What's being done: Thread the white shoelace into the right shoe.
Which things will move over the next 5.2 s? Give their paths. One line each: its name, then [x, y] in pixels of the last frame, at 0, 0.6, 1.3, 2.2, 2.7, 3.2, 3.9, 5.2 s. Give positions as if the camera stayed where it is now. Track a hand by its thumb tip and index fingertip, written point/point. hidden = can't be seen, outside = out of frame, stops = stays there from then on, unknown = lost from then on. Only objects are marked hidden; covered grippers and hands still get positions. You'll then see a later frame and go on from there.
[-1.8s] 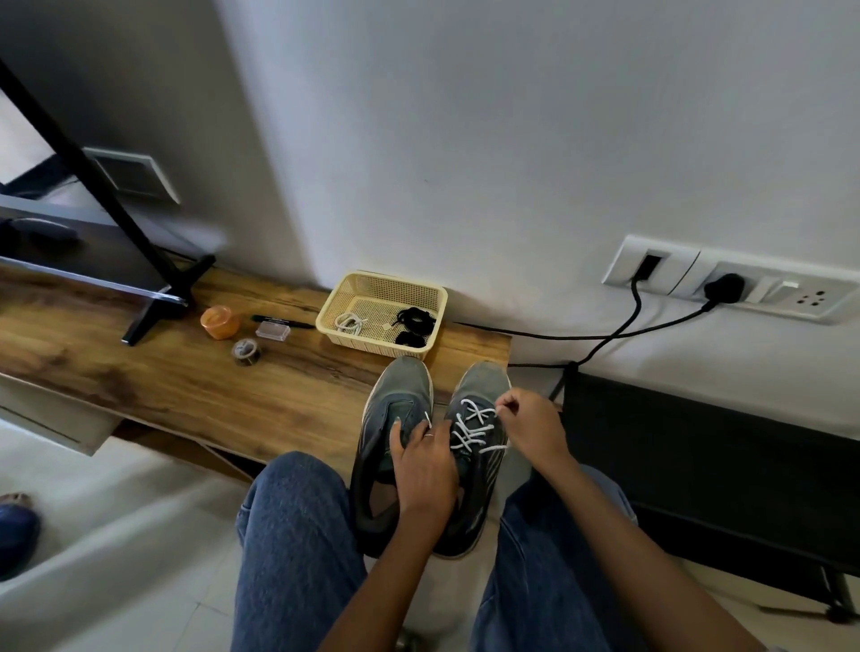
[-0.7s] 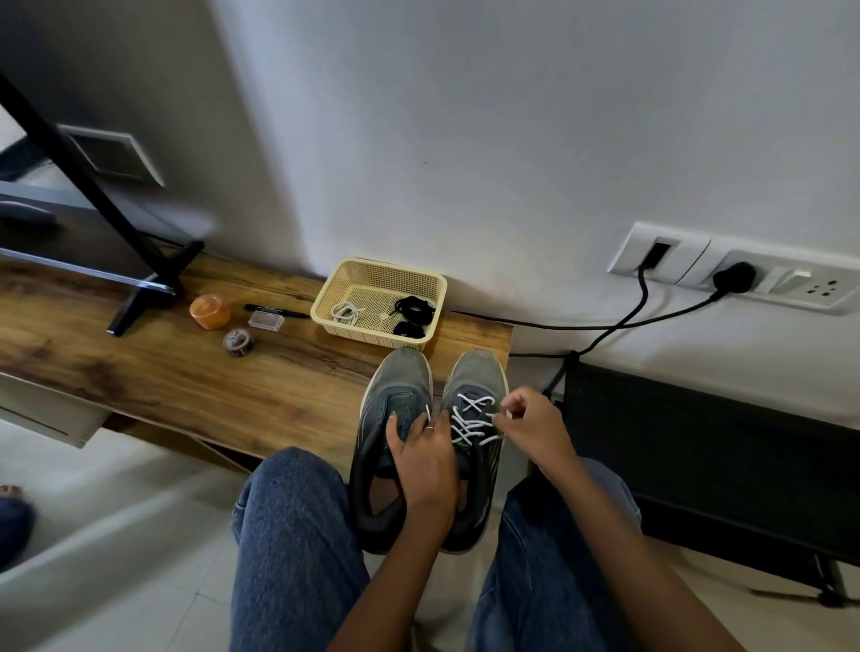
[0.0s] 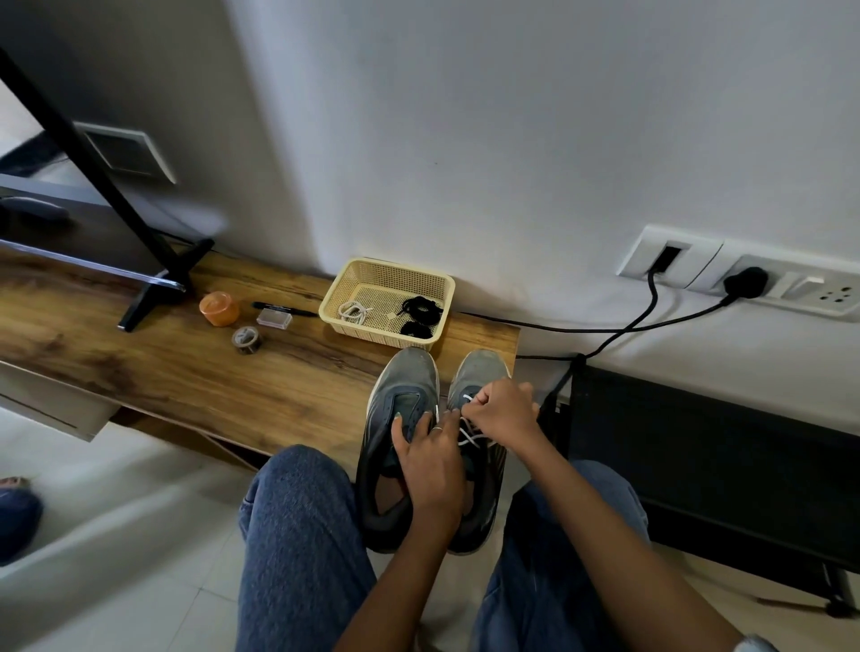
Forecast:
left hand: [450, 461]/[456, 427] [458, 467]/[454, 427] [455, 466]/[454, 425] [448, 465]/[451, 429] [446, 467]/[452, 428] [450, 473]/[451, 431] [453, 415]/[465, 412] [449, 419]/[454, 412]
right hand: [468, 404]/[474, 421] [499, 415]/[496, 421] [491, 422]/[483, 428] [502, 446]/[488, 438] [506, 438]/[486, 431] [491, 438]/[482, 431] [471, 453]/[484, 428] [479, 443]/[478, 434]

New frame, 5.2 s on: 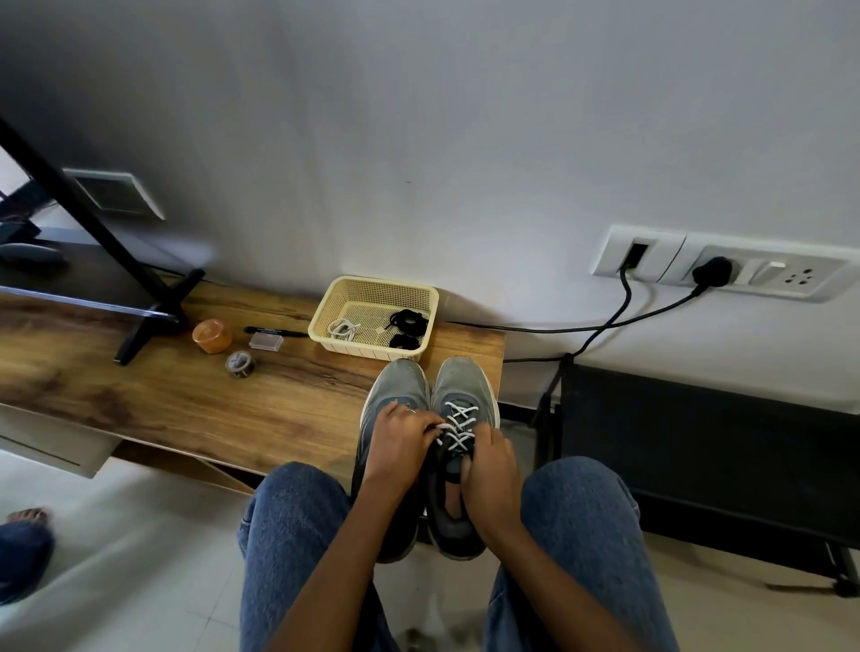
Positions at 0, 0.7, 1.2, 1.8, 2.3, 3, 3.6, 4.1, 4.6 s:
left hand: [439, 426]/[444, 419] [448, 441]/[431, 404] [447, 473]/[434, 443] [441, 471]/[432, 444] [437, 478]/[431, 446] [440, 480]/[431, 446] [439, 478]/[431, 446] [452, 459]/[437, 433] [444, 445]/[440, 445]
right hand: [470, 447]/[468, 439] [461, 448]/[472, 438] [482, 432]/[476, 431] [464, 439]/[459, 437] [471, 459]/[459, 452] [472, 444]/[463, 451] [475, 441]/[475, 449] [465, 466]/[486, 430] [466, 463]/[481, 439]

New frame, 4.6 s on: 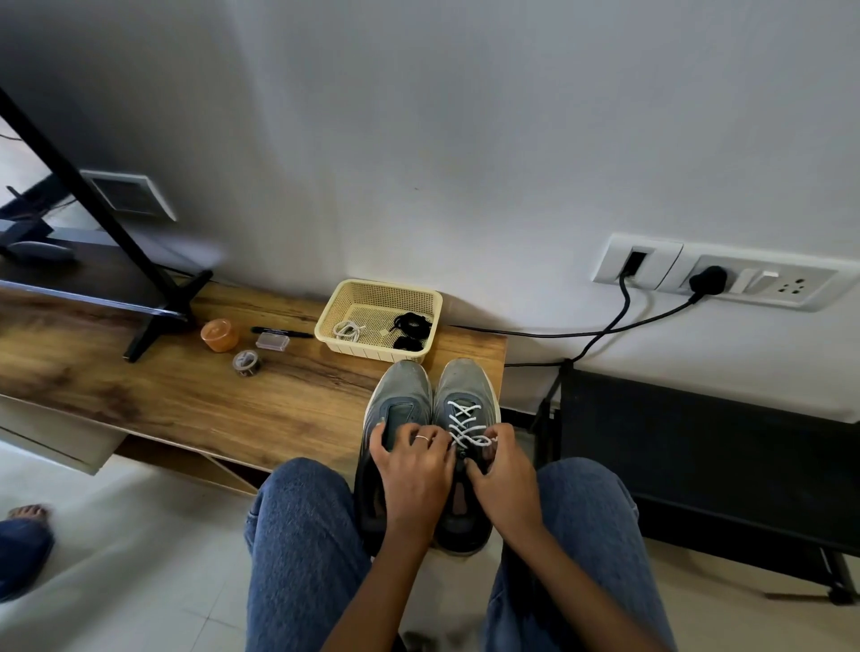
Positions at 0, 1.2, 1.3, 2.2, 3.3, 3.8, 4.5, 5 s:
left hand: [447, 443]/[442, 443] [457, 456]/[453, 452] [459, 456]/[456, 453] [447, 465]/[432, 446] [446, 466]/[436, 442] [445, 472]/[434, 441] [434, 469]/[437, 459] [447, 463]/[439, 436]
right hand: [467, 461]/[483, 438] [468, 455]/[484, 432] [469, 453]/[485, 432] [461, 425]/[467, 422] [445, 424]/[449, 430] [465, 453]/[476, 419] [481, 447]/[489, 445] [473, 453]/[477, 444]

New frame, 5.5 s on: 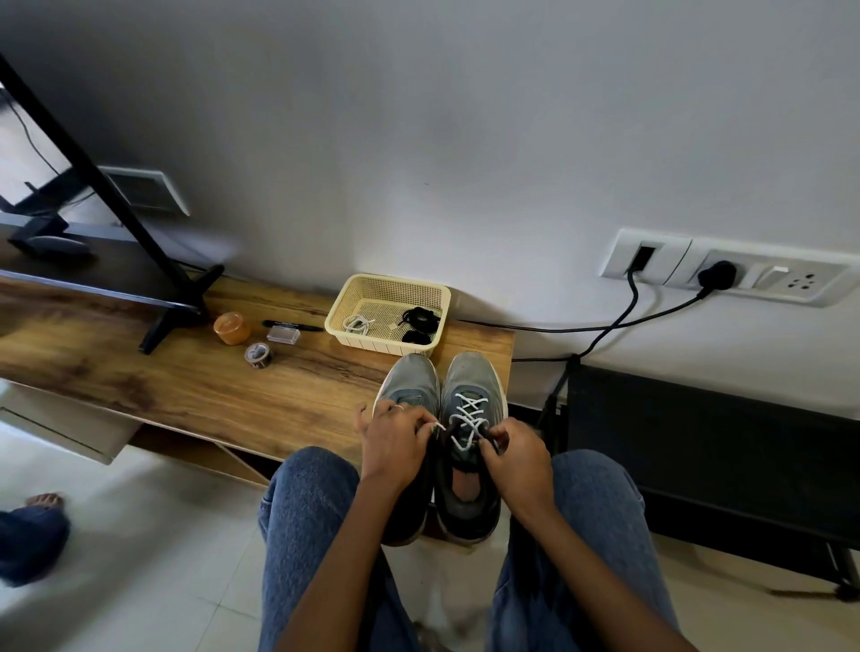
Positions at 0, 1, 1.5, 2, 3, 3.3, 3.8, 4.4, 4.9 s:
left hand: [431, 414]/[432, 416] [434, 422]/[432, 424] [442, 419]/[442, 416] [443, 421]/[439, 425] [481, 421]/[477, 414] [472, 411]/[469, 409] [462, 382]/[480, 395] [481, 424]/[487, 408] [483, 422]/[488, 423]
right hand: [482, 438]/[490, 441] [511, 435]/[505, 444] [502, 436]/[502, 437] [514, 433]/[507, 443] [474, 423]/[472, 405] [461, 431]/[459, 407] [477, 401]/[474, 392] [489, 389]/[482, 387] [481, 386]/[478, 384]

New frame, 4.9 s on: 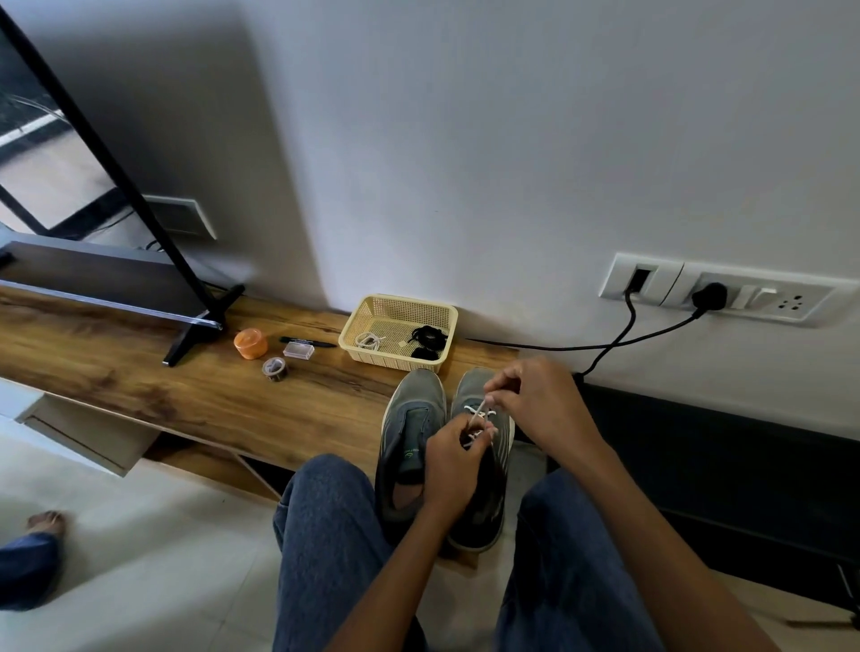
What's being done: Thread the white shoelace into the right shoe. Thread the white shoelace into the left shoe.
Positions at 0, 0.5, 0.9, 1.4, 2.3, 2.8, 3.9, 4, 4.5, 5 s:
white shoelace: [478, 421] [477, 438] [475, 440] [474, 441] [475, 443] [476, 439] [465, 422] stops
grey sneaker with white laces: [481, 460] [481, 460] [481, 460] [481, 460] [479, 461] [480, 460] [485, 430] stops
left hand: [488, 431]/[493, 431] [476, 467]/[478, 466] [475, 505]/[472, 510] [468, 482]/[462, 480] [455, 476]/[445, 466] [468, 478]/[470, 472] [401, 377]/[398, 357] [389, 368]/[381, 348] [382, 358]/[367, 344] [360, 333]/[352, 338]
right hand: [486, 393]/[483, 391] [498, 432]/[496, 427] [475, 476]/[460, 475] [498, 465]/[480, 464] [492, 478]/[498, 463] [495, 481]/[501, 463] [443, 361]/[439, 359] [414, 344]/[409, 344] [368, 342]/[380, 342] [371, 335]/[372, 337]

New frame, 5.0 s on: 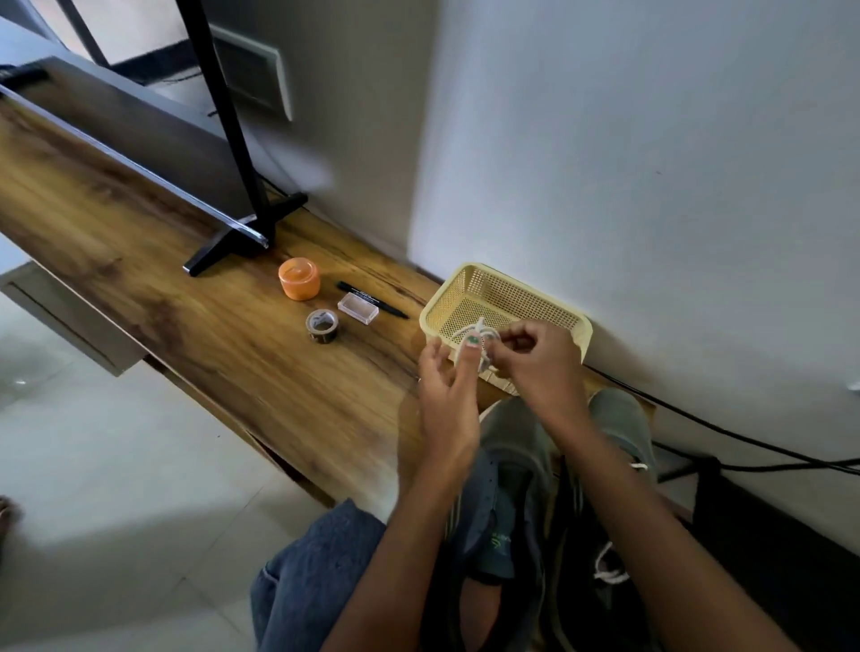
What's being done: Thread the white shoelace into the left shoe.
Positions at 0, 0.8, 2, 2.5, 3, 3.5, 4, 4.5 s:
white shoelace: [477, 343] [555, 409] [576, 410] [592, 417] [561, 415] [547, 409] [557, 418] [554, 420]
left hand: [481, 337]/[452, 330] [556, 401]/[562, 401] [506, 360]/[526, 365] [464, 376]/[488, 376] [509, 431]/[489, 435] [513, 470]/[485, 454] [506, 485]/[484, 461] [501, 481]/[483, 465]
right hand: [486, 338]/[489, 343] [556, 408]/[569, 414] [622, 405]/[619, 403] [695, 414]/[687, 414] [563, 444]/[550, 444] [567, 447]/[567, 441] [604, 460]/[583, 472] [546, 442]/[543, 448]

